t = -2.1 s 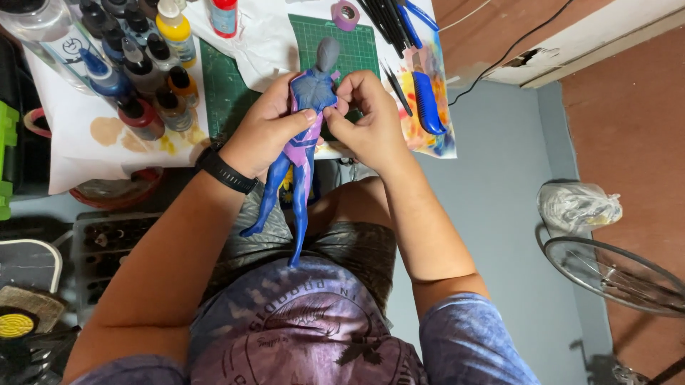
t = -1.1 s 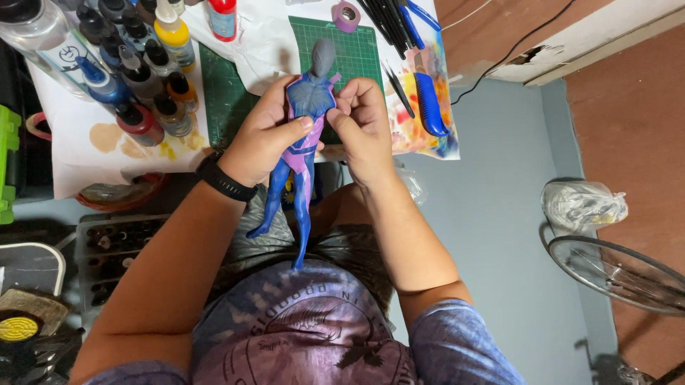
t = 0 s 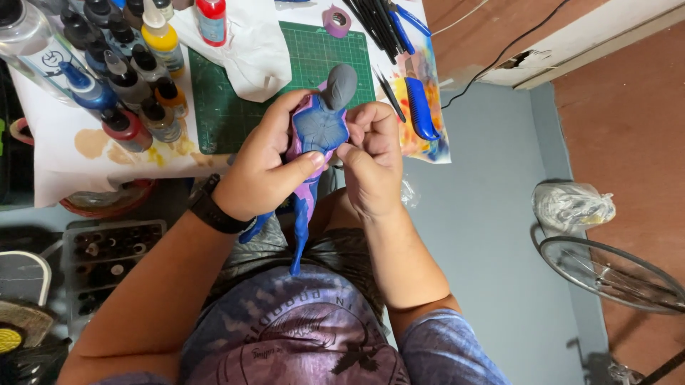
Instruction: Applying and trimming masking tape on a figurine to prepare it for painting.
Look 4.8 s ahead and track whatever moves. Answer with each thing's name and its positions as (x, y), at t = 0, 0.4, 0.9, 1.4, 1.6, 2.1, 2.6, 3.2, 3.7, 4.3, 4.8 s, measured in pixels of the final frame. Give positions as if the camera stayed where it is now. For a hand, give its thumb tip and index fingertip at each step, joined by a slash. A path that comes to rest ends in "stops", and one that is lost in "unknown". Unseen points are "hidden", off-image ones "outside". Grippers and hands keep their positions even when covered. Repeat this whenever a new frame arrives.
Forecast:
blue figurine with purple masking tape: (309, 169) (312, 170) (314, 172) (312, 173) (313, 172) (317, 174) (315, 176) (322, 173) (345, 160) (360, 165) (359, 166)
left hand: (318, 154)/(312, 88) (323, 156)/(317, 92) (323, 150)/(317, 87) (325, 148)/(315, 92) (326, 146)/(316, 90) (328, 143)/(310, 87) (325, 148)/(324, 109) (325, 155)/(307, 89) (383, 167)/(355, 95) (373, 190)/(357, 131) (364, 175)/(348, 108)
right hand: (340, 147)/(362, 123) (342, 147)/(365, 122) (344, 144)/(367, 119) (336, 145)/(361, 119) (338, 143)/(363, 114) (342, 143)/(364, 113) (356, 144)/(378, 123) (369, 163)/(379, 144) (337, 205)/(335, 190) (355, 209)/(340, 199) (350, 210)/(335, 196)

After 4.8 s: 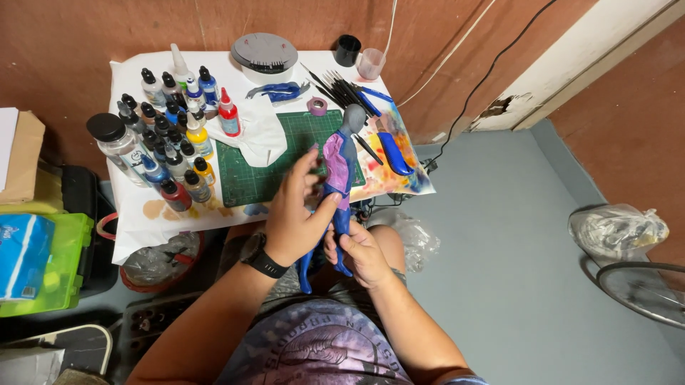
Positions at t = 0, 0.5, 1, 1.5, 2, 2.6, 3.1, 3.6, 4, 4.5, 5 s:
blue figurine with purple masking tape: (336, 195) (328, 202) (323, 205) (325, 201) (324, 200) (326, 195) (329, 192) (327, 200) (318, 197) (307, 196) (278, 191)
left hand: (335, 197)/(313, 152) (310, 162)/(314, 143) (304, 166)/(311, 158) (319, 182)/(314, 144) (324, 195)/(313, 143) (333, 188)/(325, 171) (314, 183)/(320, 169) (338, 220)/(316, 172) (310, 200)/(321, 179) (292, 206)/(322, 187) (281, 193)/(281, 178)
right hand: (341, 235)/(328, 226) (341, 238)/(336, 226) (336, 238)/(331, 223) (337, 239)/(330, 229) (334, 240)/(329, 230) (327, 235)/(330, 220) (344, 235)/(329, 229) (330, 246)/(334, 228) (316, 265)/(321, 239) (325, 265)/(319, 249) (356, 217)/(354, 208)

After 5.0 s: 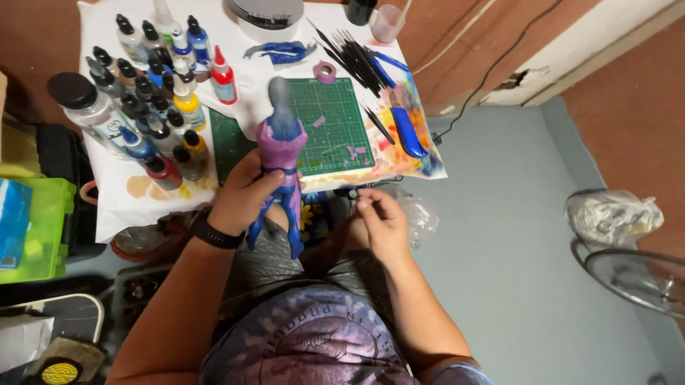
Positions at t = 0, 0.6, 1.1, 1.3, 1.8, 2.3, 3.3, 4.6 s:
blue figurine with purple masking tape: (279, 171) (289, 175) (291, 176) (291, 176) (297, 173) (298, 174) stops
left hand: (283, 174)/(283, 156) (288, 178)/(295, 155) (292, 179)/(300, 153) (294, 178)/(300, 155) (300, 179)/(301, 158) (300, 179)/(300, 162) (300, 183)/(302, 165) (299, 174)/(301, 164)
right hand: (363, 202)/(361, 191) (371, 178)/(371, 169) stops

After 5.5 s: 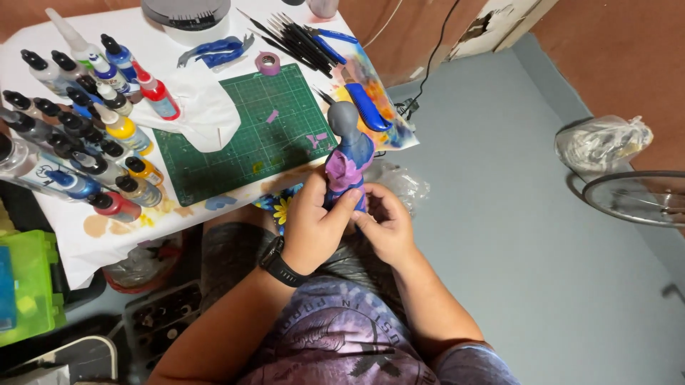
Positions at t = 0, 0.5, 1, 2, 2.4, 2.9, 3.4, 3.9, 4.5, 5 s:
blue figurine with purple masking tape: (346, 179) (374, 183) (383, 185) stops
left hand: (353, 192)/(340, 172) (382, 189)/(385, 179) (391, 201)/(379, 185) (382, 198)/(388, 183) (380, 198)/(387, 182) (382, 198)/(388, 183) (379, 198)/(383, 181) (379, 198)/(384, 183) (377, 199)/(383, 181) (373, 199)/(381, 183)
right hand: (350, 214)/(359, 186) (396, 204)/(404, 178) (396, 197)/(395, 174) (412, 200)/(419, 177) (412, 199)/(418, 177) (409, 199)/(414, 176) stops

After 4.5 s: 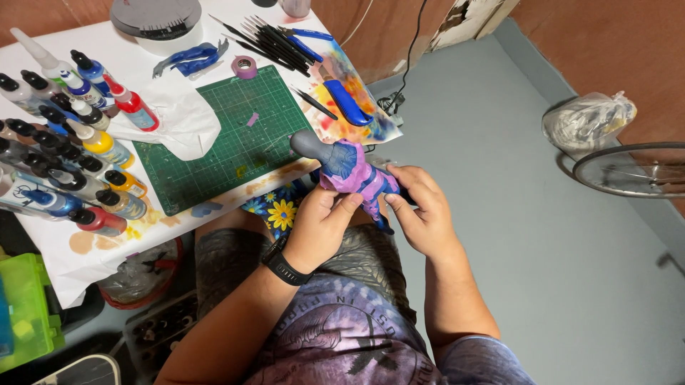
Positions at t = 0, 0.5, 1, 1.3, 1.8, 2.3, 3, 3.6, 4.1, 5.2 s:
blue figurine with purple masking tape: (365, 178) (365, 180) (364, 180) (364, 180) (362, 179) (386, 187) (374, 166) (382, 167) (377, 167) (373, 173)
left hand: (359, 193)/(364, 175) (355, 194)/(362, 177) (355, 194)/(360, 175) (356, 193)/(361, 176) (361, 195)/(360, 180) (298, 165)/(352, 169) (365, 188)/(385, 178) (366, 182)/(394, 187) (367, 178)/(390, 188) (364, 191)/(373, 192)
right hand: (386, 191)/(388, 167) (388, 191)/(390, 166) (387, 192)/(391, 168) (387, 192)/(390, 166) (382, 188)/(382, 166) (413, 166)/(405, 147) (417, 133)/(427, 104) (421, 137)/(433, 108) (405, 138)/(412, 113) (392, 140)/(398, 106)

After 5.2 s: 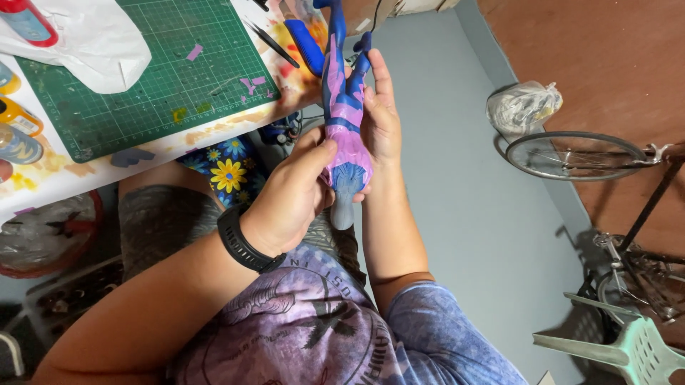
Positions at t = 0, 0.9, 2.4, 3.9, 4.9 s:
blue figurine with purple masking tape: (342, 126) (344, 135) (339, 135) (332, 129) (325, 127)
left hand: (335, 142)/(345, 145) (344, 157)/(357, 154) (334, 153)/(350, 157) (327, 155)/(345, 147) (324, 162)/(327, 120)
right hand: (364, 91)/(371, 54) (378, 93)/(394, 44) (372, 93)/(386, 49) (365, 94)/(382, 54) (339, 189)/(364, 128)

